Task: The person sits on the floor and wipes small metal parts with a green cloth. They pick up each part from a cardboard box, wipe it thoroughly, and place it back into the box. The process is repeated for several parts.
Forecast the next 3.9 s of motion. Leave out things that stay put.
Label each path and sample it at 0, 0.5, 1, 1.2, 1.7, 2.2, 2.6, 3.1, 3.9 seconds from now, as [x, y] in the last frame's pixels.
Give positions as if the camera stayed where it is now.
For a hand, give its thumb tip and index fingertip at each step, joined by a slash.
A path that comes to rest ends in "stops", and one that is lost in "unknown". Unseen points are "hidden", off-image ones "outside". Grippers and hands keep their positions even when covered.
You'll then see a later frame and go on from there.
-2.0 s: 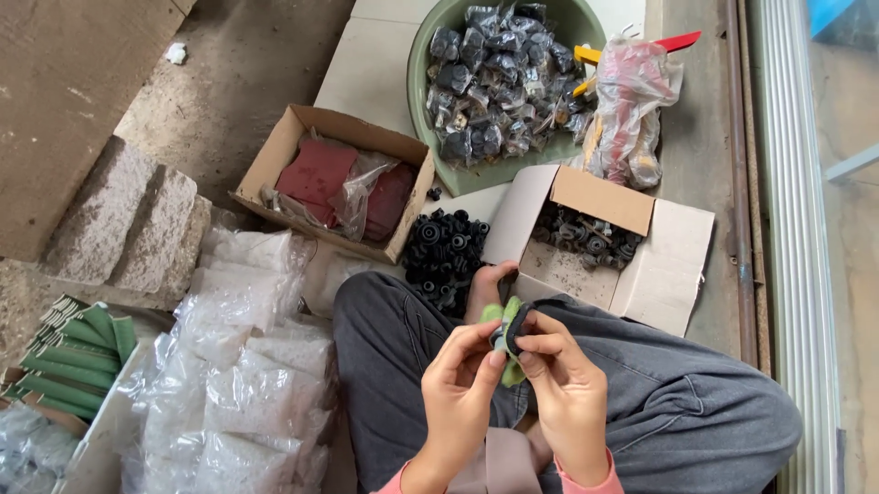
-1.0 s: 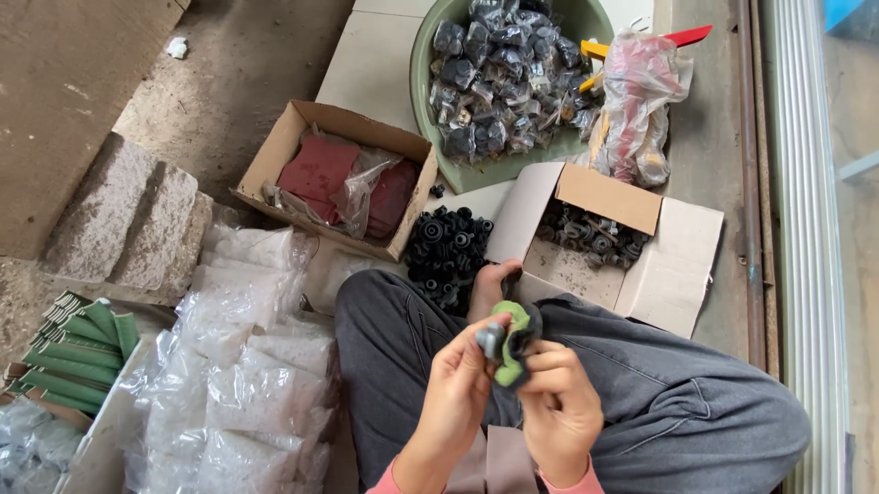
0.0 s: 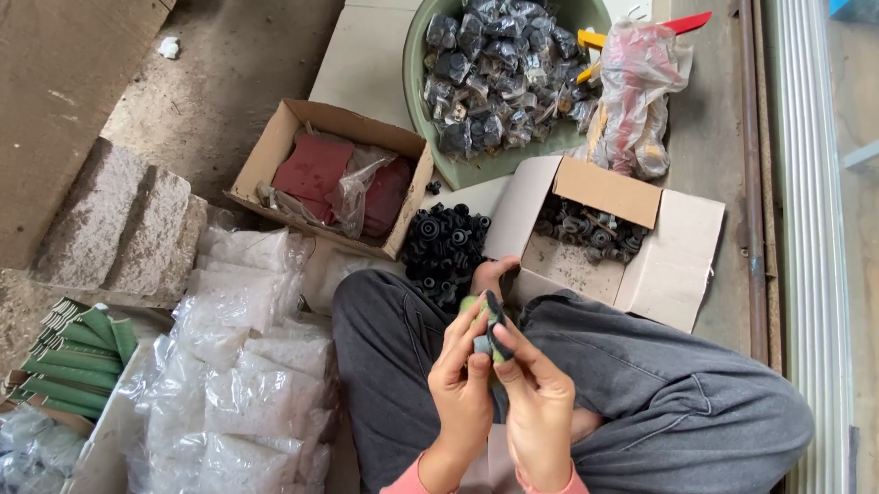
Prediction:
green cloth with dark backing: [494, 332] [481, 318] [441, 282] [440, 279] [490, 264] [535, 261] stops
small round dark metal part: [483, 343] [463, 292] [438, 238] [436, 230] hidden hidden hidden hidden hidden
small round dark metal part: hidden hidden hidden hidden hidden hidden [597, 242] [535, 239] [540, 251]
left hand: [483, 352]/[488, 311] [452, 291]/[459, 275] [431, 243]/[430, 236] [426, 248]/[422, 225] [473, 245]/[479, 236] [579, 244]/[577, 231] [576, 238]/[580, 233] [494, 231]/[497, 218] [540, 257]/[536, 235]
right hand: [499, 359]/[500, 332] [499, 308]/[494, 310] [448, 242]/[447, 229] [444, 240]/[448, 222] [511, 266]/[510, 256] [596, 251]/[610, 247] [587, 245]/[606, 240] [537, 242]/[543, 234] [544, 255]/[546, 249]

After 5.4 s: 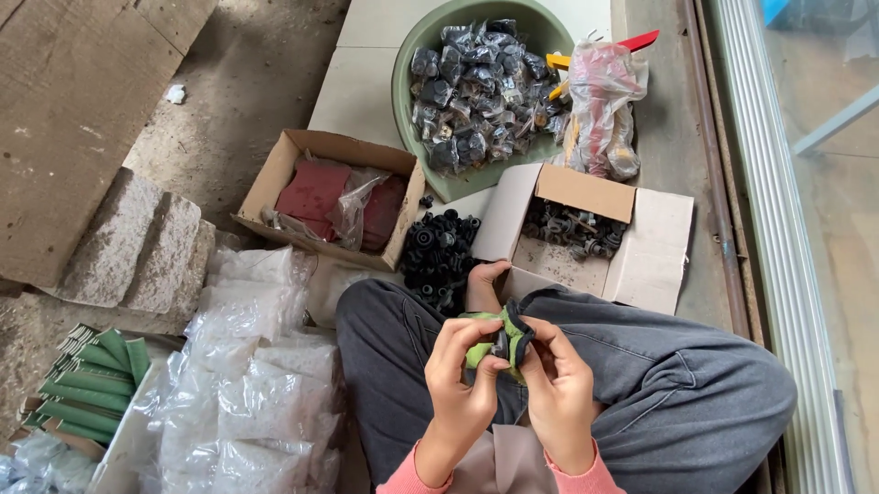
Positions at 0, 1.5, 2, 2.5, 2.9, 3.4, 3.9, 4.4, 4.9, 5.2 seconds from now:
green cloth with dark backing: [503, 340] [541, 291] [545, 322] [534, 307] [529, 319] [528, 319] [529, 324] [526, 325] [533, 321] [522, 322]
small round dark metal part: [500, 343] [525, 279] [525, 278] [519, 289] [512, 298] [512, 299] [513, 307] [509, 303] [513, 311] [522, 310]
left hand: [496, 344]/[497, 326] [515, 288]/[526, 263] [518, 284]/[517, 259] [518, 301]/[507, 289] [504, 312]/[495, 302] [507, 308]/[495, 305] [508, 320]/[496, 310] [503, 314]/[492, 308] [502, 317]/[500, 305] [510, 317]/[515, 293]
right hand: [523, 345]/[516, 326] [545, 303]/[557, 280] [565, 323]/[560, 319] [551, 313]/[541, 304] [559, 324]/[547, 307] [553, 324]/[538, 317] [559, 326]/[543, 319] [549, 329]/[534, 324] [561, 326]/[541, 319] [548, 297]/[536, 303]

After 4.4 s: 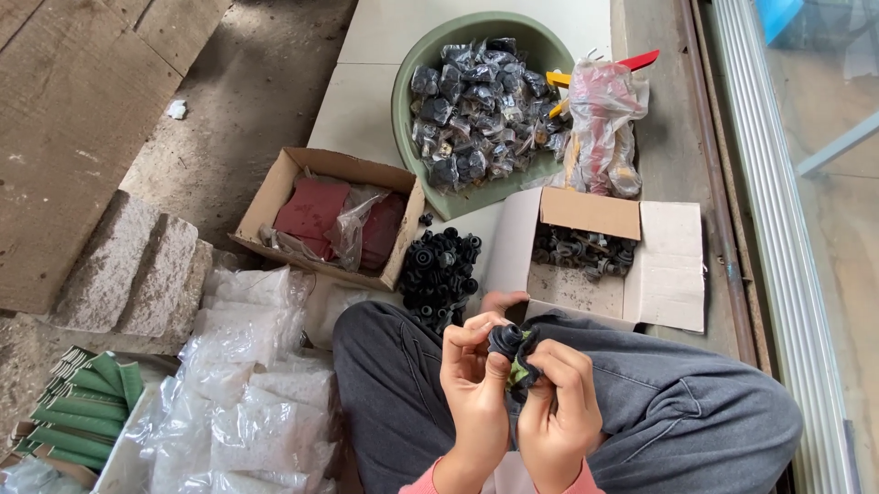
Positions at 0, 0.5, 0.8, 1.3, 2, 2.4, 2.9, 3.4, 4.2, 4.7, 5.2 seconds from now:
green cloth with dark backing: [522, 366] [530, 361] [519, 363] [510, 364] [532, 341] [508, 340] [506, 336] [511, 351] [504, 351] [503, 369] [510, 371]
small round dark metal part: [505, 340] [509, 349] [519, 349] [505, 337] [491, 328] [497, 345] [497, 351] [497, 350] [497, 358] stops
left hand: [499, 353]/[488, 344] [498, 355]/[496, 340] [506, 357]/[511, 329] [497, 342]/[492, 327] [477, 330]/[488, 323] [508, 368]/[501, 314] [497, 360]/[475, 301] [486, 359]/[490, 351] [483, 352]/[494, 356] [467, 355]/[479, 343] [469, 349]/[485, 350]
right hand: [546, 368]/[531, 362] [559, 363]/[538, 356] [546, 334]/[533, 339] [533, 332]/[521, 327] [578, 330]/[576, 311] [519, 341]/[530, 336] [525, 353]/[527, 334] [528, 356]/[542, 361] [517, 373]/[516, 349] [517, 370]/[511, 361] [537, 363]/[531, 348]

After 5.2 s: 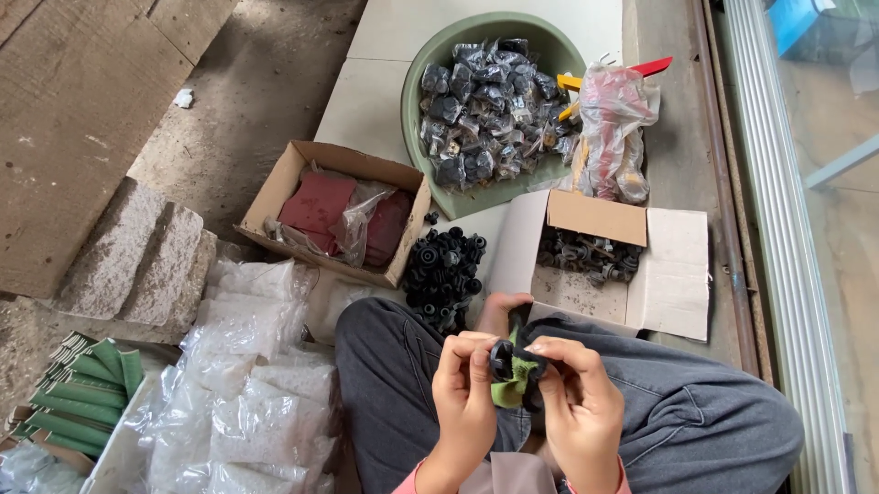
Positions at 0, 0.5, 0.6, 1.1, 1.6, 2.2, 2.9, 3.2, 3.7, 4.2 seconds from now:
green cloth with dark backing: [519, 373] [523, 380] [511, 382] [531, 364] [566, 361] [539, 389] [529, 383] [526, 382] [539, 374] [557, 368]
small round dark metal part: [501, 360] [519, 367] [505, 363] [479, 347] [509, 335] [495, 334] [498, 307] [497, 347] [508, 347] [507, 311]
left hand: [479, 350]/[495, 352] [501, 366]/[513, 362] [485, 346]/[502, 349] [456, 337]/[478, 343] [485, 330]/[500, 330] [475, 327]/[488, 328] [477, 298]/[487, 316] [490, 343]/[489, 348] [507, 340]/[499, 339] [490, 301]/[497, 314]
right hand: [547, 366]/[541, 351] [546, 353]/[536, 345] [524, 373]/[517, 366] [579, 349]/[578, 342] [622, 331]/[618, 317] [583, 379]/[581, 375] [561, 372]/[558, 365] [574, 364]/[557, 361] [513, 404]/[526, 384] [587, 376]/[610, 389]

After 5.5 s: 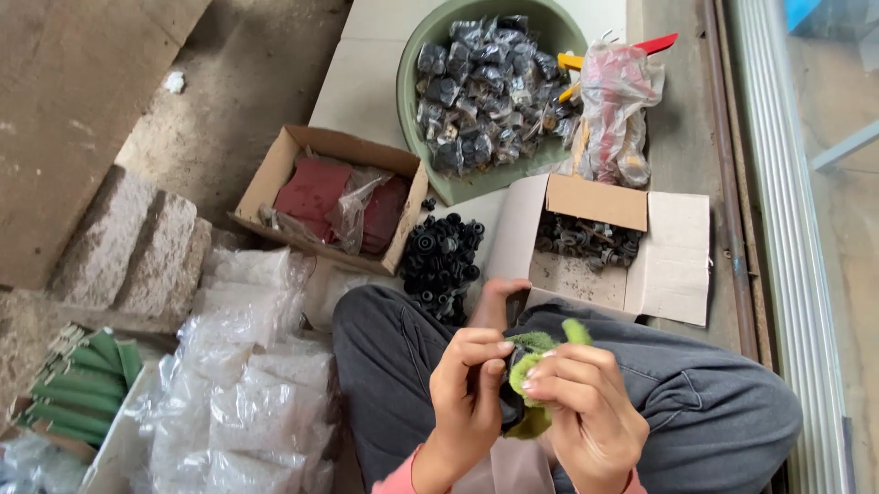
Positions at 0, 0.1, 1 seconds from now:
right hand: [549, 381]/[532, 387] [543, 379]/[529, 383] [557, 360]/[543, 363]

